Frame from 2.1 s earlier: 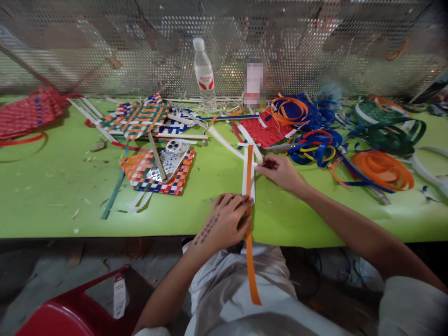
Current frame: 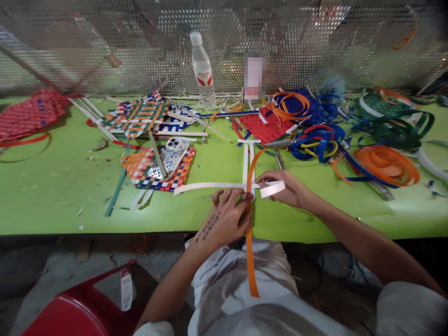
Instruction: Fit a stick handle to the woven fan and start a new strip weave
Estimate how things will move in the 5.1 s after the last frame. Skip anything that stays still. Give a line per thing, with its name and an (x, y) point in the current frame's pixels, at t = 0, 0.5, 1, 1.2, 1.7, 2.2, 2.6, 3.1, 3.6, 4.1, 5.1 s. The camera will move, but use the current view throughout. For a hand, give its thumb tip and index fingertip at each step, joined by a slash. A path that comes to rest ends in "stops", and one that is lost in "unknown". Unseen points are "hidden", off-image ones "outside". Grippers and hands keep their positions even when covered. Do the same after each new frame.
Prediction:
long white plastic strip: (242, 187) (244, 187) (246, 188) (249, 187) (255, 188) (254, 189) (254, 190) (255, 190) (255, 191) (255, 194) (254, 197)
orange plastic strip: (249, 217) (249, 218) (249, 219) (249, 217) (250, 217) (249, 207) (249, 215) stops
left hand: (248, 212)/(252, 198) (247, 212)/(252, 198) (248, 212)/(252, 197) (248, 212)/(252, 197) (248, 212)/(253, 198) (244, 207)/(252, 197) (248, 200)/(251, 196) (248, 200)/(248, 190) (248, 200)/(246, 191) (248, 200)/(246, 192) (247, 201)/(245, 195)

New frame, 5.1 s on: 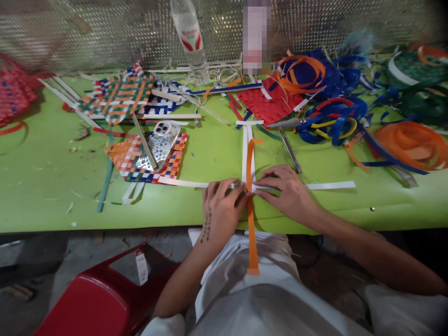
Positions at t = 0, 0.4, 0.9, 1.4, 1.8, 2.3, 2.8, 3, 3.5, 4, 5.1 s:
long white plastic strip: (255, 188) (256, 189) (256, 188) (256, 188) (258, 188) (259, 183) (312, 146) (280, 174) (284, 184) (277, 164) (258, 157)
orange plastic strip: (250, 203) (250, 205) (250, 205) (250, 211) (249, 217) (250, 208) (251, 203) (251, 203) (229, 194) (234, 180) (244, 173)
folded white plastic strip: (248, 157) (248, 158) (248, 157) (249, 157) (249, 157) (249, 158) (249, 163) (249, 161) (250, 164) (218, 144) (235, 137)
left hand: (247, 193)/(245, 185) (247, 194)/(245, 186) (248, 192)/(249, 187) (250, 196)/(248, 188) (248, 196)/(248, 186) (249, 197)/(250, 190) (253, 195)/(252, 192) (253, 196)/(252, 191) (235, 185)/(237, 185) (234, 160)/(237, 166) (240, 149)/(231, 131)
right hand: (257, 188)/(253, 185) (257, 189)/(253, 186) (258, 188)/(253, 186) (258, 189)/(254, 186) (258, 189)/(254, 187) (262, 179)/(259, 180) (284, 160)/(287, 154) (257, 186)/(257, 181) (257, 187)/(256, 185) (244, 163)/(244, 167) (244, 170)/(249, 178)

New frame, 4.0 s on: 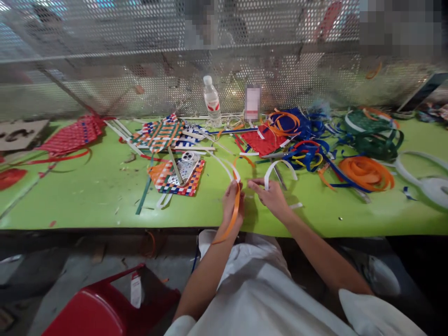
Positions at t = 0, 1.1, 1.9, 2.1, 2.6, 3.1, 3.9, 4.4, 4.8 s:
long white plastic strip: (267, 182) (255, 178) (245, 196) (245, 198) (245, 199) (244, 201) (246, 203) (246, 197) (247, 196)
orange plastic strip: (238, 193) (245, 190) (246, 201) (246, 201) (246, 203) (246, 204) (246, 204) (246, 201) (245, 199)
folded white plastic strip: (228, 168) (239, 164) (240, 165) (241, 166) (241, 167) (241, 168) (242, 167) (242, 165) (242, 163)
left hand: (238, 179)/(240, 184) (243, 172)/(236, 159) (241, 170)/(245, 159) (242, 167)/(246, 161) (245, 161)/(244, 162) (245, 160)/(247, 157) (247, 162)/(248, 156) (246, 161)/(248, 155) (238, 186)/(243, 183)
right hand: (245, 181)/(245, 184) (245, 187)/(249, 193) (251, 196)/(245, 193) (250, 197)/(244, 194) (252, 197)/(243, 193) (250, 196)/(245, 194) (249, 201)/(245, 198) stops

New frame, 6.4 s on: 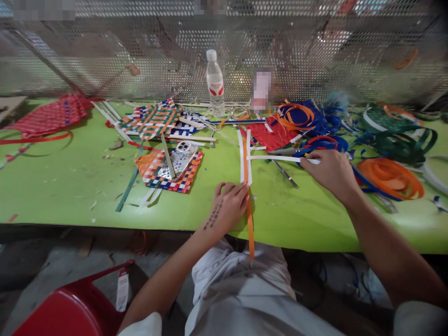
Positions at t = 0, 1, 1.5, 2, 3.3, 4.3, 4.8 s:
long white plastic strip: (290, 159) (264, 175) (253, 176) (254, 178) (252, 181) stops
right hand: (302, 159)/(303, 163) (261, 172)/(259, 178) (254, 173)/(248, 176) (255, 178)/(252, 177) (253, 182)/(250, 181) (254, 183)/(248, 185) (255, 183)/(249, 185)

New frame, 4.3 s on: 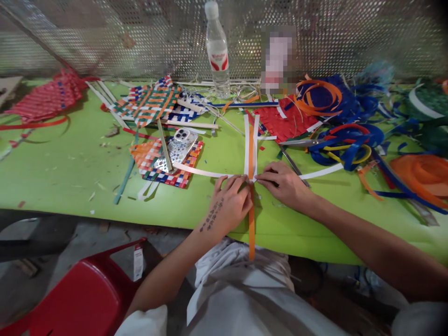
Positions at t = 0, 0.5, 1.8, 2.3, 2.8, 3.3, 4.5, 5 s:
left hand: (248, 194)/(253, 186) (248, 194)/(253, 186) (258, 194)/(254, 188) (266, 201)/(255, 179) stops
right hand: (259, 180)/(253, 181) (260, 180)/(253, 181) (260, 182)/(252, 183) (261, 181)/(254, 181) (262, 180)/(258, 183) (257, 173)/(257, 166) (276, 181)/(276, 180) (263, 176)/(261, 178)

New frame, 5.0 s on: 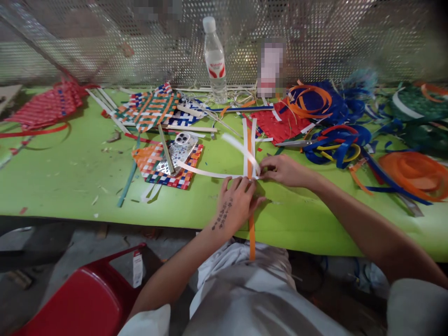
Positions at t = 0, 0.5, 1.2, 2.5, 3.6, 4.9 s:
slim metal utility knife: (289, 163) (289, 163) (289, 163) (289, 163) (289, 163) (271, 153)
right hand: (261, 176)/(259, 177) (254, 172)/(259, 173) (257, 174)/(262, 175) (256, 173)/(260, 174) (256, 171)/(261, 174) (260, 161)/(268, 168)

